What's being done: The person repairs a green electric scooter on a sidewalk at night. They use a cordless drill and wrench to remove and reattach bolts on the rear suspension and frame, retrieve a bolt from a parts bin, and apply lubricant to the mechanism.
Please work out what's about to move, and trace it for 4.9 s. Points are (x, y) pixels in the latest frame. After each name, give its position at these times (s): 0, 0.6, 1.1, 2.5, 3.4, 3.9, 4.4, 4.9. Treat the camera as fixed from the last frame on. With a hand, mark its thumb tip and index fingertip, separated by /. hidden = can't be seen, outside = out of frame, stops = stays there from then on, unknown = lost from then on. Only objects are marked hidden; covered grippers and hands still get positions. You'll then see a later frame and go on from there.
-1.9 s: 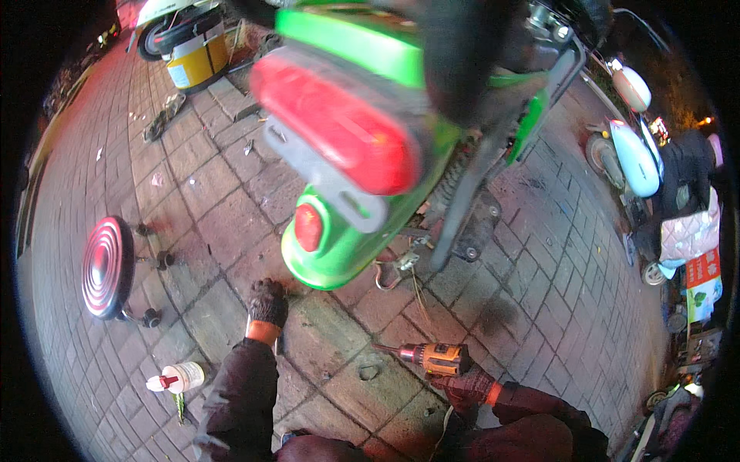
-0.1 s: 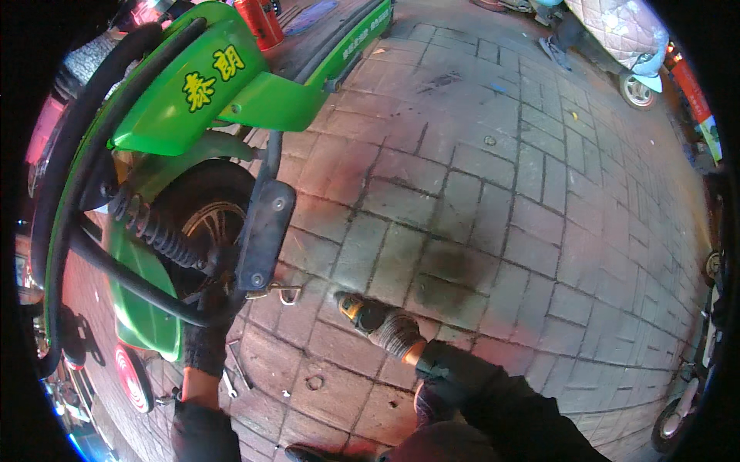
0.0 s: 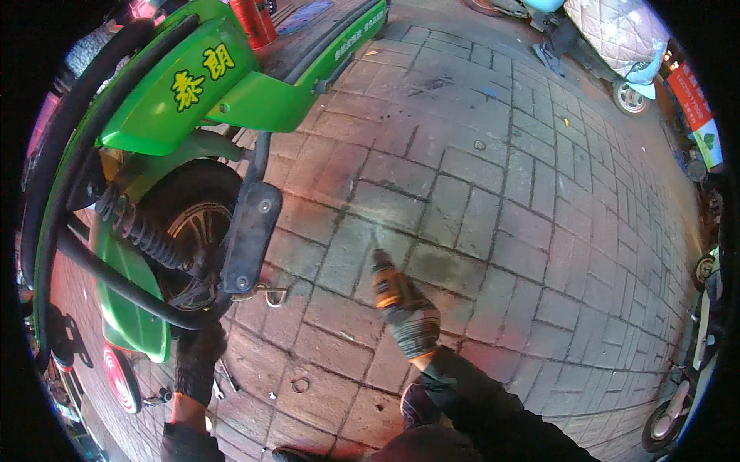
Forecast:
orange cordless drill: (388, 285) (432, 355) (384, 369) (404, 326) (409, 330) (394, 338) (376, 354) (399, 343)
left hand: (207, 329)/(211, 322) (206, 401)/(208, 392) (254, 418)/(255, 414) (279, 392)/(276, 384) (272, 381)/(271, 371) (218, 309)/(211, 298) (196, 296)/(196, 294) (194, 317)/(195, 314)
right hand: (400, 298)/(408, 282) (425, 375)/(431, 356) (393, 401)/(400, 382) (419, 347)/(412, 327) (414, 358)/(411, 338) (402, 362)/(396, 345) (383, 376)/(374, 358) (407, 369)/(405, 349)

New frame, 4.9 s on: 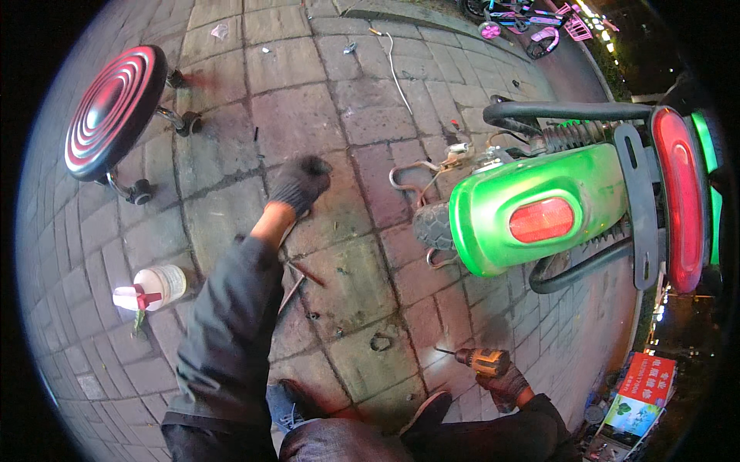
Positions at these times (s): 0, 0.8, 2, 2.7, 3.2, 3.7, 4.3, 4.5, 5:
orange cordless drill: (488, 363) (481, 356) (450, 342) (461, 347) stops
large silver open-end wrench: (277, 243) (277, 243) (325, 335) (400, 388) (396, 381) (391, 374) (398, 335) (445, 390) outside
T-handle socket wrench: (293, 290) (298, 286) (333, 300) (415, 385) (399, 398) (388, 350) (414, 345) (414, 349) (414, 358)
left hand: (327, 174)/(326, 170) (303, 291)/(287, 298) (331, 313)/(336, 318) (383, 403)/(369, 411) (345, 406)/(333, 398) (381, 427)/(374, 426) (396, 396)/(391, 396) (434, 426)/(431, 427) outside
right hand: (478, 381)/(480, 367) (473, 375)/(472, 355) (448, 352)/(455, 333) (425, 390)/(418, 369) (410, 403)/(403, 395) (400, 375)/(401, 367) (426, 362)/(424, 359) (480, 387)/(478, 374) outside

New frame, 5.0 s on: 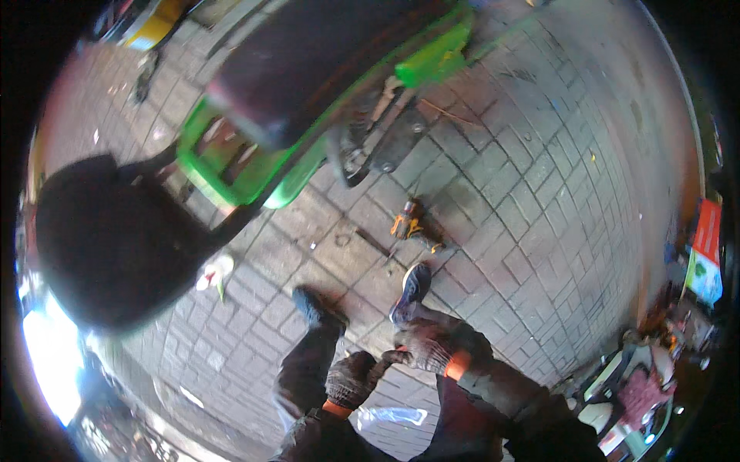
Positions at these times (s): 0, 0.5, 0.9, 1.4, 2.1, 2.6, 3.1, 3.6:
large silver open-end wrench: (380, 367) (413, 398) outside outside outside (104, 441) (96, 425) (83, 397)
left hand: (376, 361)/(368, 369) (374, 446)/(383, 444) outside outside outside outside/(113, 458) (118, 444)/(117, 440) (99, 415)/(98, 413)
right hand: (389, 358)/(402, 344) (435, 408)/(433, 413) outside outside outside (121, 433)/(126, 434) (102, 416)/(104, 415) (89, 390)/(91, 389)

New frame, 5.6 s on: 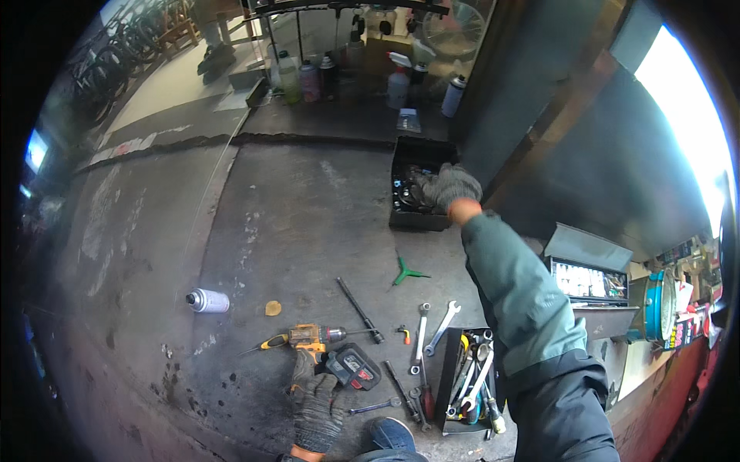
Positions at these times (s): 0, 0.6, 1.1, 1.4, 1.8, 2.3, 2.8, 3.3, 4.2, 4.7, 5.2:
black parts bin of bolts: (421, 185) (425, 185) (397, 253) stops
bunch of scissors and dark work glove: (423, 185) (423, 185) (423, 185) (385, 260) (455, 219) (477, 263) (485, 261) stops
left hand: (339, 399)/(329, 378) (356, 405)/(353, 388) (353, 404)/(352, 389) (355, 405)/(352, 389) (354, 409)/(351, 396) (363, 407)/(360, 394) (371, 416)/(366, 403) (374, 419)/(371, 406) (376, 424)/(368, 411) (370, 437)/(368, 426) (375, 417)/(375, 409)
right hand: (420, 177)/(444, 170) (413, 210)/(414, 202) (388, 281)/(403, 255) (377, 275)/(387, 249) (457, 222)/(445, 220) (475, 258)/(480, 250) (412, 247)/(409, 233) (410, 276)/(408, 270) (427, 241)/(427, 239) (421, 239)/(424, 234) (404, 289)/(406, 281)

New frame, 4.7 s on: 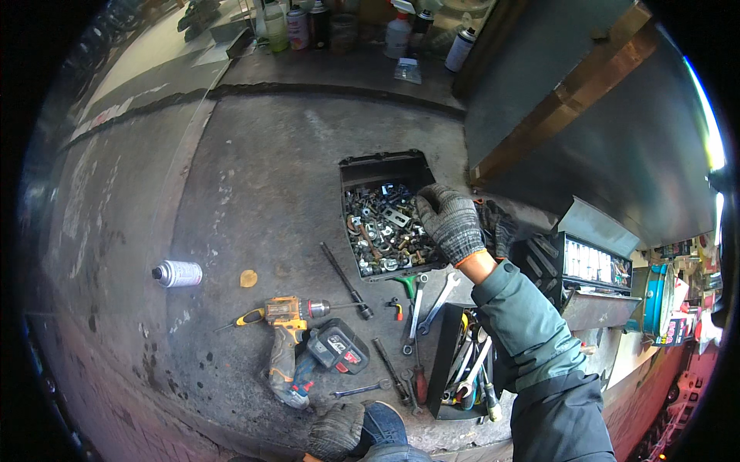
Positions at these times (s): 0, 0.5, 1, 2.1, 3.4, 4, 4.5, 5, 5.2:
yellow and black screwdriver: hidden hidden hidden hidden (492, 412) (334, 410) (196, 450) hidden hidden
left hand: (358, 422)/(355, 409) (364, 405)/(363, 395) (365, 396)/(370, 400) (356, 400)/(361, 405) (369, 412)/(376, 408) (242, 369)/(256, 379) (152, 448)/(146, 435) unknown
right hand: (420, 201)/(424, 195) (400, 260)/(401, 250) (409, 420)/(406, 405) (451, 411)/(450, 399) (511, 412)/(503, 411) (342, 417)/(328, 389) outside/(192, 447) unknown

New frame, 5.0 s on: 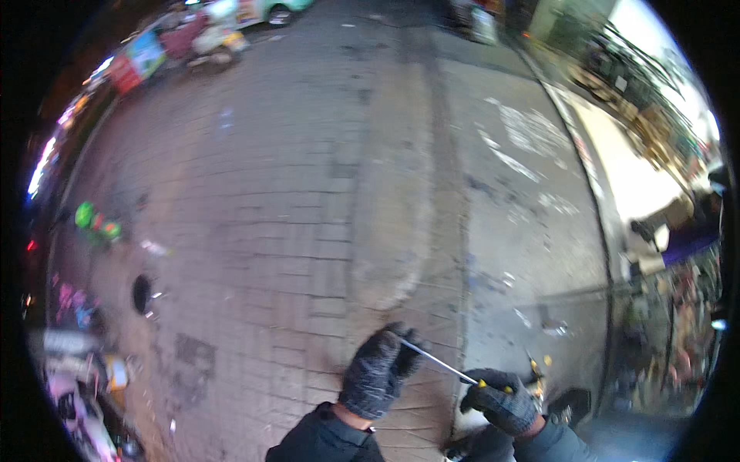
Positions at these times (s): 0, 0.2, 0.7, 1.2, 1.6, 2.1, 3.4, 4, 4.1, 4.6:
yellow and black screwdriver: (472, 381) (319, 379) (196, 286) (129, 208) (124, 160) (112, 149) (135, 213) stops
left hand: (387, 338)/(401, 328) (256, 343)/(267, 330) (158, 284)/(164, 281) (112, 230)/(115, 226) (100, 183)/(102, 183) (96, 168)/(98, 167) (128, 226)/(128, 229) (125, 233)/(126, 237) stops
right hand: (479, 390)/(464, 378) (349, 395)/(328, 374) (211, 292)/(218, 284) (128, 204)/(135, 211) (132, 158)/(133, 162) (119, 146)/(119, 152) (136, 208)/(136, 211) stops

